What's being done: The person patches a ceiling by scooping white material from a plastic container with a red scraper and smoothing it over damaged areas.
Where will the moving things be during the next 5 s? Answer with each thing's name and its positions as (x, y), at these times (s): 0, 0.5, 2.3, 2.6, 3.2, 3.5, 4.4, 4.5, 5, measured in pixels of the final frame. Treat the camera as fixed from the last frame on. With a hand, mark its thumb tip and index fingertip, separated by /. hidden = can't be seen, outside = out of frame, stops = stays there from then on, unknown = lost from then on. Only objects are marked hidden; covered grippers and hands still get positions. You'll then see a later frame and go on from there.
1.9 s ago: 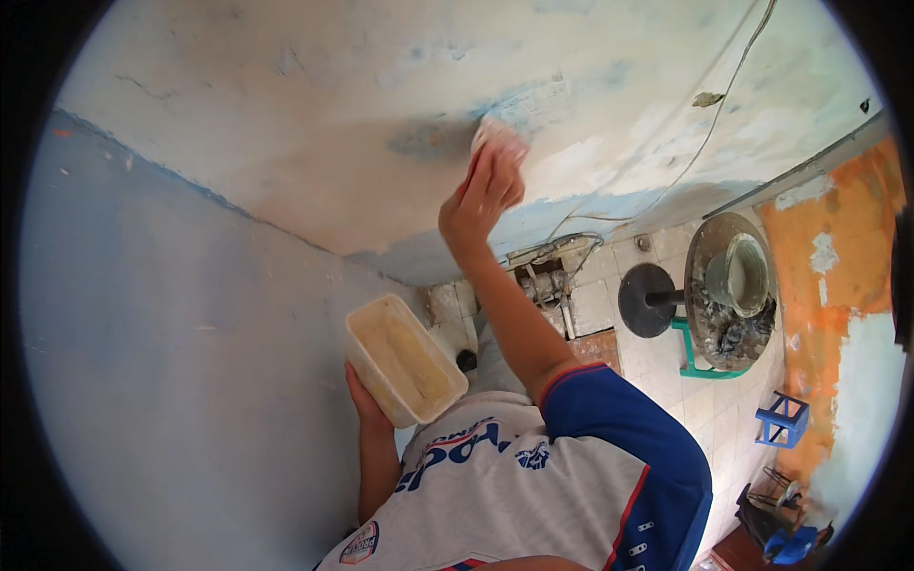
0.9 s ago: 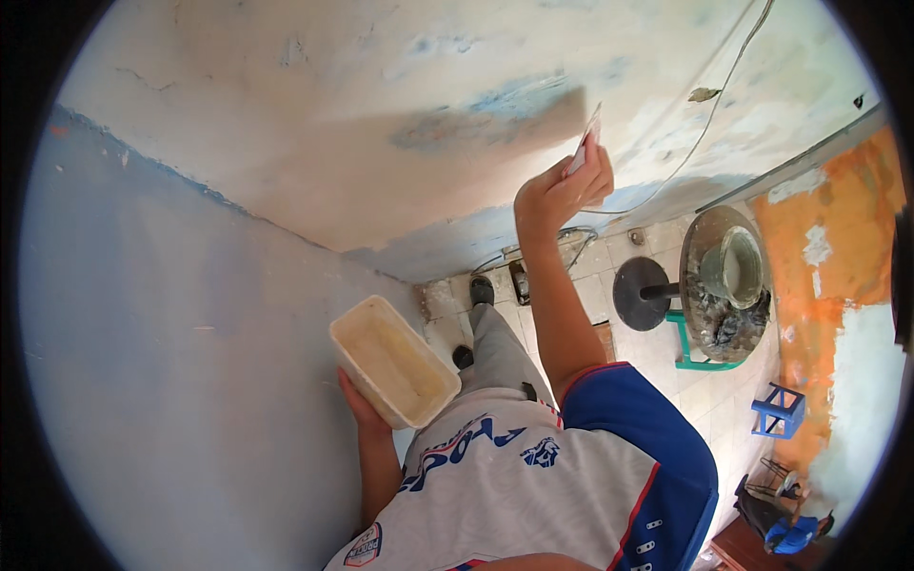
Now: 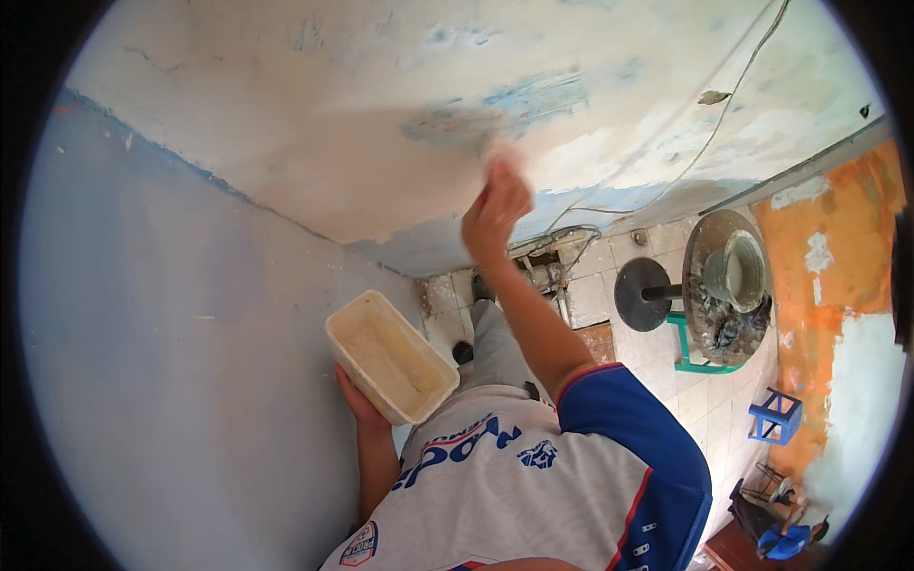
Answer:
white rectangular plastic container: (390, 357) (395, 346) hidden (385, 347) (386, 344) (387, 336) (553, 168) (575, 165) (606, 178)
red plastic scraper: (501, 157) (475, 156) (571, 120) (538, 137) (641, 113) (461, 180) (620, 171) (638, 164) (706, 143)
right hand: (487, 191)/(496, 160) (483, 191)/(478, 166) (564, 146)/(571, 136) (550, 158)/(552, 149) (621, 127)/(627, 118) (482, 189)/(480, 175) (645, 193)/(633, 177) (659, 192)/(647, 177) (720, 162)/(715, 151)

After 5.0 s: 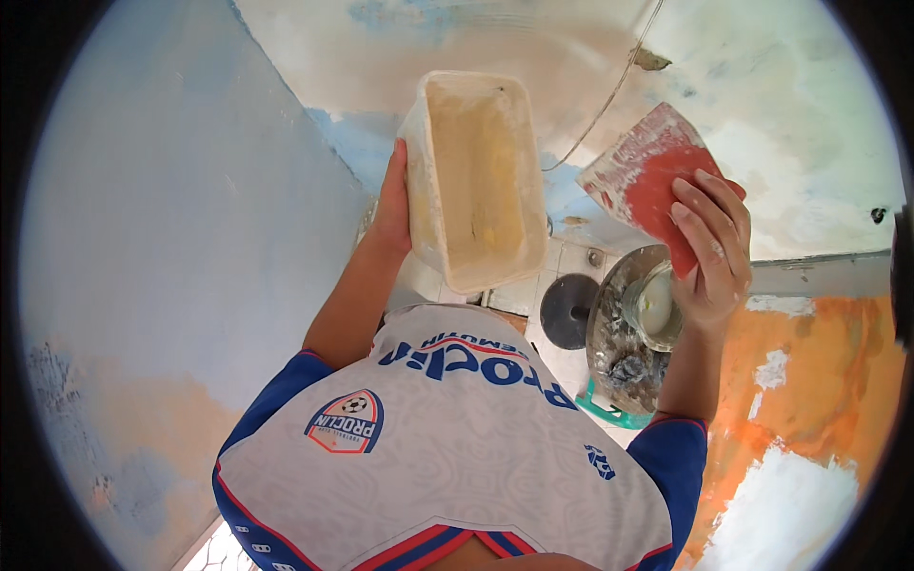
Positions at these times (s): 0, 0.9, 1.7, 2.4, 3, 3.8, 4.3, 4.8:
white rectangular plastic container: (474, 181) (421, 149) (374, 123) (333, 118) (299, 125) (309, 110) (369, 113) (355, 102)
red plastic scraper: (657, 178) (502, 111) (414, 83) (413, 21) (379, 1) (336, 25) outside (333, 36)
left hand: (401, 142)/(456, 137) (366, 95)/(405, 109) (328, 84)/(368, 93) (321, 102)/(374, 108) (298, 103)/(355, 113) (331, 95)/(370, 107) (321, 88)/(367, 84) (309, 84)/(359, 83)
right hand: (674, 226)/(670, 200) (507, 165)/(488, 136) (438, 67)/(434, 43) outside outside (354, 2)/outside outside (368, 47)/(335, 14)

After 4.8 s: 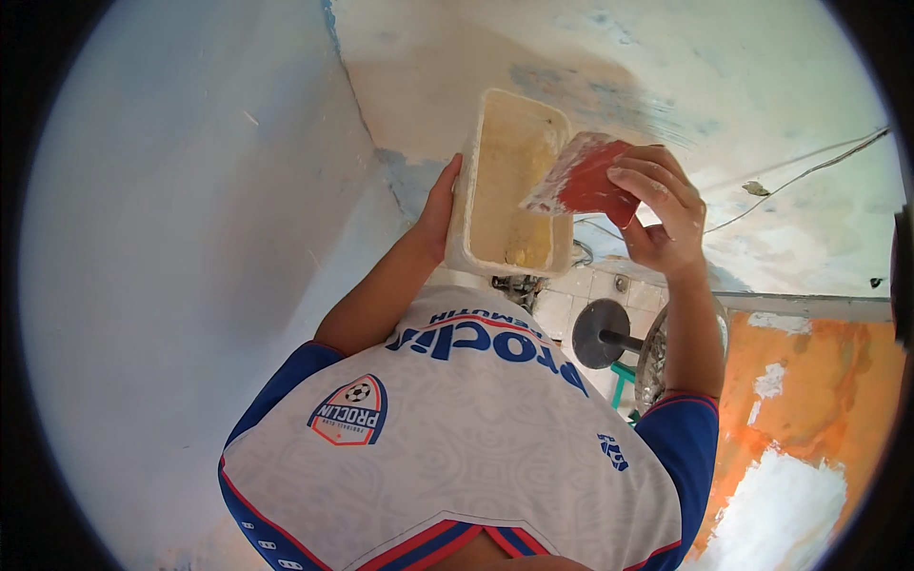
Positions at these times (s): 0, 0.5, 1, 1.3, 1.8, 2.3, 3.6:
white rectangular plastic container: (510, 186) (506, 187) (512, 186) (513, 183) (529, 225) (595, 263) (646, 381)
red plastic scraper: (587, 177) (617, 172) (642, 160) (641, 187) (643, 160) (693, 246) (706, 417)
left hand: (457, 154)/(508, 160) (451, 150)/(506, 155) (451, 150)/(503, 156) (445, 150)/(497, 154) (466, 171)/(507, 175) (543, 218)/(570, 216) (629, 363)/(638, 343)
right hand: (615, 200)/(616, 173) (634, 224)/(618, 194) (659, 217)/(647, 185) (662, 243)/(651, 209) (676, 163)/(665, 130) (707, 246)/(713, 214) (709, 418)/(719, 410)

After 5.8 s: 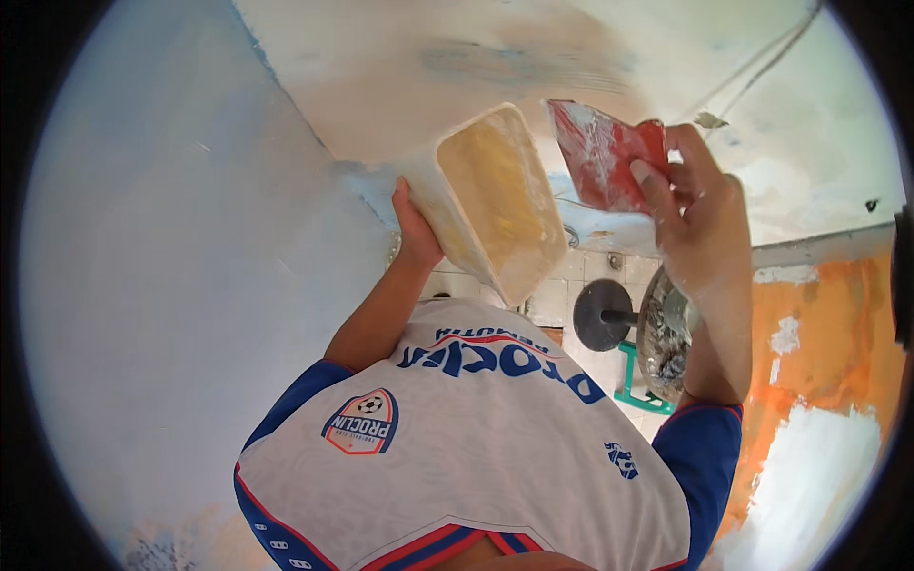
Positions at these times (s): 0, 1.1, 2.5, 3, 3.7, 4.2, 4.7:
white rectangular plastic container: (483, 200) (443, 145) (608, 191) (642, 213) (641, 228) (641, 231) (633, 233)
red plastic scraper: (606, 157) (468, 115) (662, 182) (699, 204) (706, 224) (701, 218) (703, 228)
left hand: (399, 176)/(447, 156) (357, 144)/(403, 112) (546, 174)/(571, 152) (597, 206)/(608, 175) (600, 223)/(610, 189) (599, 226)/(612, 194) (593, 231)/(602, 196)
right hand: (642, 171)/(645, 149) (480, 139)/(494, 136) (662, 210)/(670, 192) (698, 227)/(708, 229) (701, 239)/(705, 228) stops

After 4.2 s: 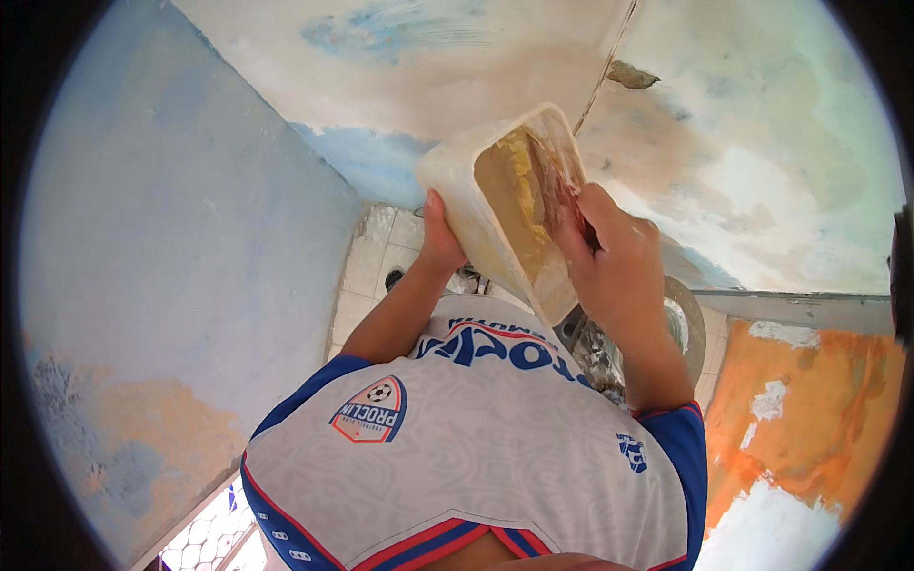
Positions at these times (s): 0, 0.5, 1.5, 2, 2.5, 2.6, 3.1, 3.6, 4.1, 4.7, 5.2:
white rectangular plastic container: (503, 207) (492, 207) (484, 213) (450, 198) (367, 150) (346, 145) (306, 143) (311, 148) hidden hidden hidden
red plastic scraper: (554, 186) (551, 199) (500, 230) (441, 210) (299, 152) (294, 134) (291, 121) (300, 130) (253, 121) (224, 151) (236, 149)
left hand: (425, 189)/(475, 160) (415, 194)/(464, 163) (401, 215)/(444, 171) (362, 193)/(409, 149) (292, 152)/(340, 115) (278, 140)/(326, 107) (259, 129)/(306, 110) (271, 134)/(306, 123) unknown
right hand: (550, 220)/(554, 204) (546, 216)/(550, 204) (510, 236)/(510, 218) (458, 216)/(455, 196) (313, 157)/(316, 141) (296, 140)/(304, 123) (295, 136)/(302, 122) (306, 136)/(318, 118) (260, 119)/(271, 102) (231, 153)/(238, 136) (240, 152)/(248, 140)

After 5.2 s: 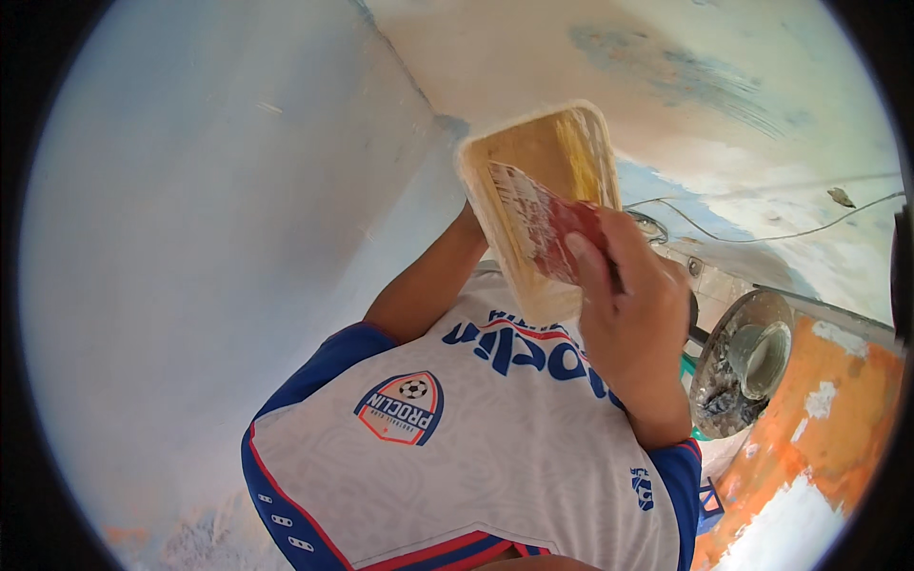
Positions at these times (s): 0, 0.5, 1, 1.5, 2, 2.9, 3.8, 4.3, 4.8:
white rectangular plastic container: hidden hidden hidden hidden hidden hidden (696, 258) (658, 238) (615, 216)
red plastic scraper: (546, 226) (535, 224) (538, 214) (523, 208) (522, 199) (710, 302) (741, 289) (710, 268) (678, 244)
right hand: (565, 237)/(571, 217) (559, 234)/(565, 219) (556, 238)/(564, 224) (564, 238)/(568, 220) (575, 250)/(563, 220) (735, 313)/(732, 294) (747, 292)/(748, 270) (721, 266)/(711, 246) (670, 241)/(661, 223)

